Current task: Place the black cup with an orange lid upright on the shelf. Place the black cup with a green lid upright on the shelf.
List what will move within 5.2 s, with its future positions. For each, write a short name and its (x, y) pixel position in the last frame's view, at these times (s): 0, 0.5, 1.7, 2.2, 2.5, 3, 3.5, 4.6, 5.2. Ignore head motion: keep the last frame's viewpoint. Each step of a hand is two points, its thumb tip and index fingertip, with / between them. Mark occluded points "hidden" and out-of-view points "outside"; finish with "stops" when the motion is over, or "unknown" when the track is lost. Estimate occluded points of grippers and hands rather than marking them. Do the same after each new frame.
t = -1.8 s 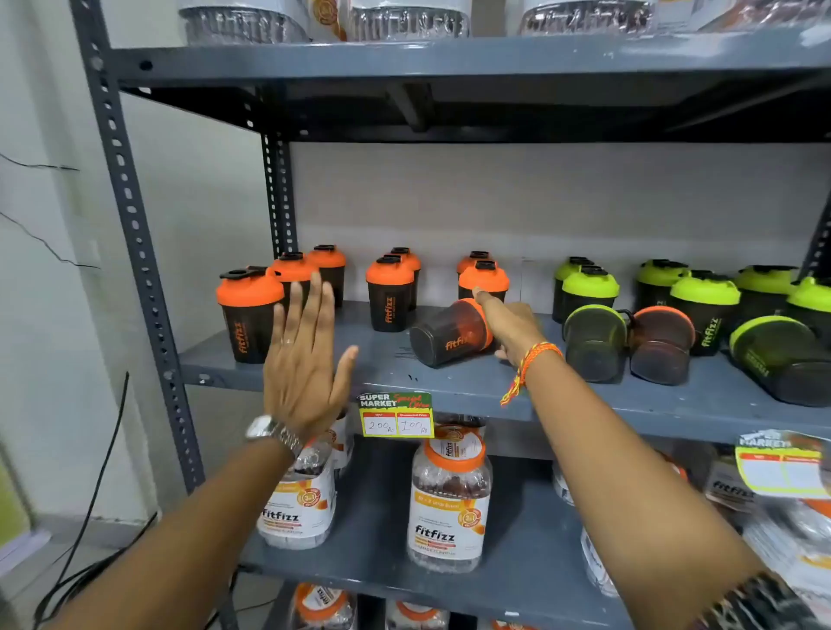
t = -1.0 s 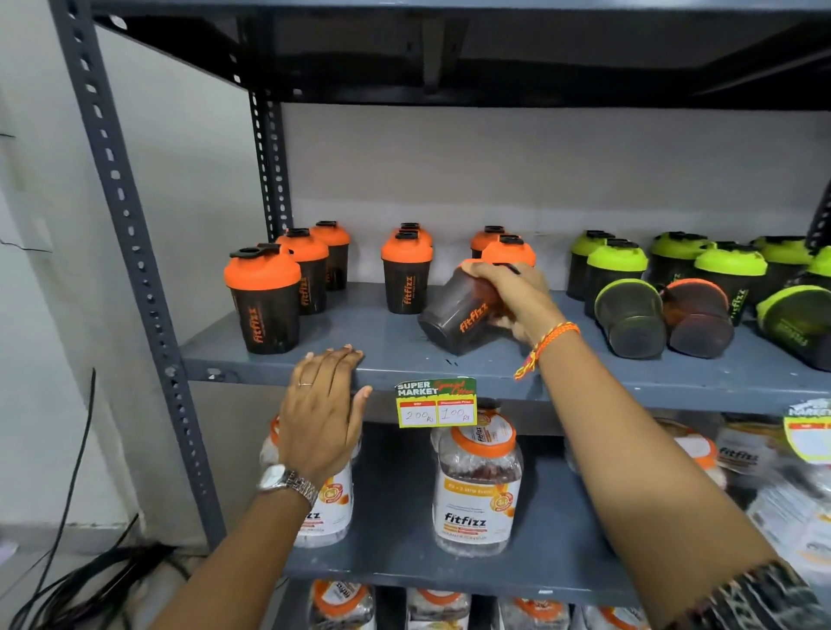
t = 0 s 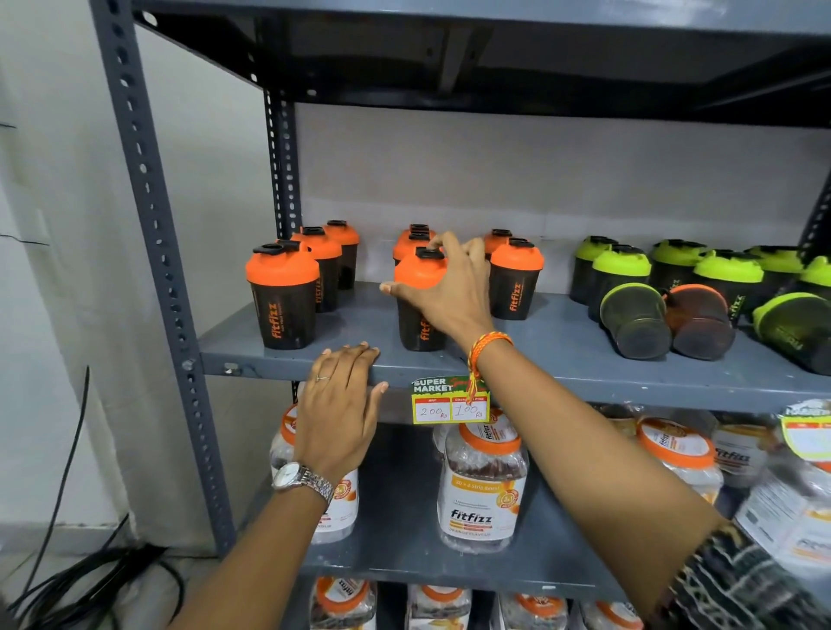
black shaker cup with green lid: (636, 321) (636, 321) (641, 323) (658, 290) (648, 305) (658, 309) stops
black shaker cup with orange lid: (699, 321) (699, 321) (699, 321) (699, 321) (699, 321) (699, 321) (697, 320) (786, 277) (554, 284)
left hand: (378, 383)/(370, 355) (364, 376)/(371, 353) (565, 398)/(553, 366) (565, 397)/(554, 366) (568, 398)/(554, 367) (570, 399)/(555, 368) (568, 398)/(554, 367) (554, 412)/(547, 367) (549, 419)/(553, 368)
right hand: (381, 285)/(425, 250) (468, 228)/(503, 227) (640, 300)/(650, 319) (663, 313)/(661, 300) (659, 333)/(659, 306) (662, 343)/(665, 317) (730, 288)/(759, 314) (786, 310)/(762, 288) (563, 337)/(554, 296)

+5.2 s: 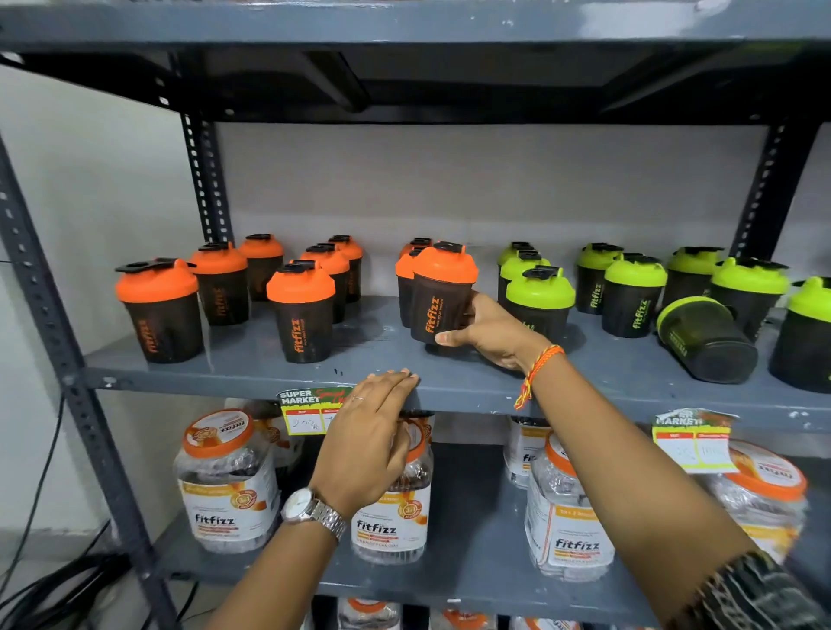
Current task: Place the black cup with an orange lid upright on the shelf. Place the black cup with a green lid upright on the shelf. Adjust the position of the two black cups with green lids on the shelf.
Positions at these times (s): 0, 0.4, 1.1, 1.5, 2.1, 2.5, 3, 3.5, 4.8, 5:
black shaker cup with green lid: (539, 307) (539, 307) (539, 307) (539, 307) (539, 307) (539, 307) (539, 307) (539, 307) (561, 322) (560, 323)
black shaker cup with orange lid: (441, 294) (413, 310) stops
black shaker cup with green lid: (706, 339) (706, 339) (706, 339) (711, 341) (719, 344) (712, 319) (687, 322) (673, 324) (692, 329) (695, 330)
left hand: (403, 431)/(414, 379) (405, 428)/(414, 376) (412, 418)/(416, 379) (517, 419)/(506, 384) (515, 417)/(508, 383) (518, 418)/(509, 384) (520, 418)/(510, 383) (494, 351)/(483, 330) (547, 342)/(548, 325) (549, 341)/(547, 325)
right hand: (437, 347)/(437, 305) (422, 360)/(417, 319) (493, 374)/(484, 328) (709, 303)/(737, 314) (710, 322)/(724, 348) (729, 333)/(704, 330) (681, 380)/(671, 327) (674, 388)/(665, 329) (733, 356)/(683, 327) (731, 353)/(687, 324)

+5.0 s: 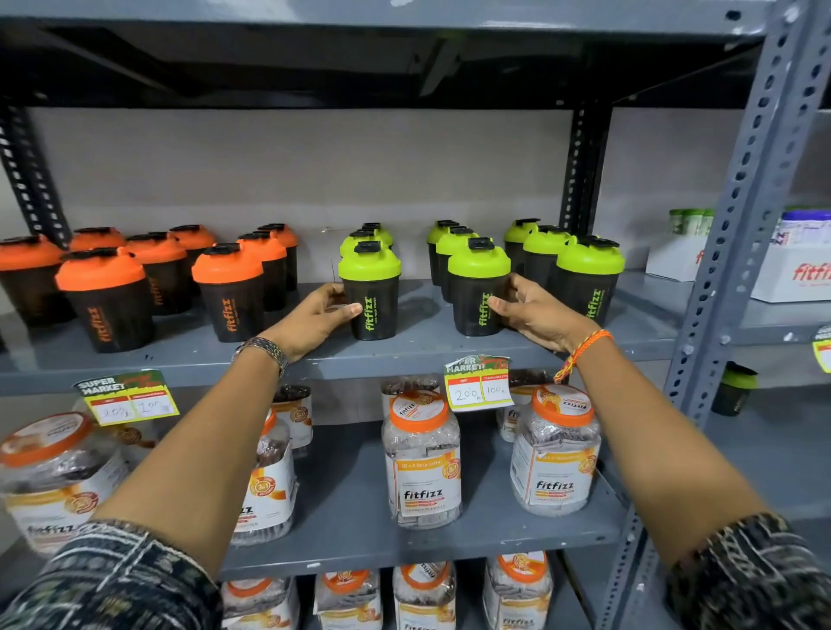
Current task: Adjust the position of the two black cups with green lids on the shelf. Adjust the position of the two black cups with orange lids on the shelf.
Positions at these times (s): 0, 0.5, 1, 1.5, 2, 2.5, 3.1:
left hand: (358, 308)/(361, 294) (357, 309)/(361, 293) (337, 317)/(327, 278) (31, 317)/(5, 299) (100, 334)/(108, 291) (95, 333)/(101, 294) (92, 334)/(97, 293)
right hand: (485, 302)/(479, 284) (487, 303)/(482, 285) (490, 321)/(531, 275) (270, 338)/(294, 290) (201, 294)/(222, 280) (196, 296)/(230, 279) (184, 296)/(229, 276)

